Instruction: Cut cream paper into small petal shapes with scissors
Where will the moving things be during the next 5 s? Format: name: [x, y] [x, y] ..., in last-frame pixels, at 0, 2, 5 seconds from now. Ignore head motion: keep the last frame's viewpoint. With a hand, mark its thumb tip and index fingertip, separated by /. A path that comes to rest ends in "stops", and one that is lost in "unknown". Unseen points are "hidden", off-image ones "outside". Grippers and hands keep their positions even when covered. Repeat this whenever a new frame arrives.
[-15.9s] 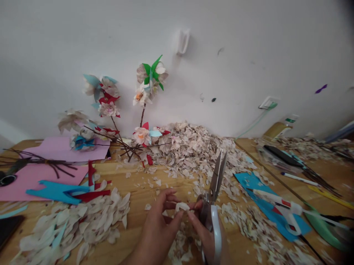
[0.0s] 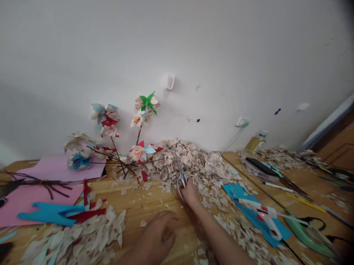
metal scissors with white handles: [181, 174] [178, 214] hidden
left hand: [173, 234]/[181, 220] [164, 249]/[161, 231] [143, 210]/[132, 197]
right hand: [179, 182]/[181, 181] [173, 241]/[176, 230] unknown

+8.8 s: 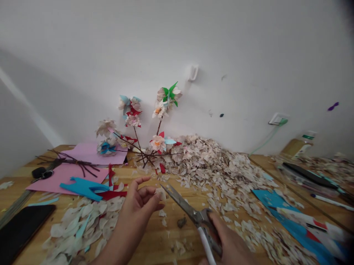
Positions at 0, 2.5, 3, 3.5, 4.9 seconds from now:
metal scissors with white handles: [197, 217] hidden hidden [203, 205] [202, 207]
small cream paper petal: [161, 194] [165, 199] [164, 198] [180, 230] hidden
left hand: [163, 188]/[151, 179] [166, 197]/[159, 178] [166, 198]/[157, 178] [182, 221]/[172, 201] [187, 264]/[207, 250]

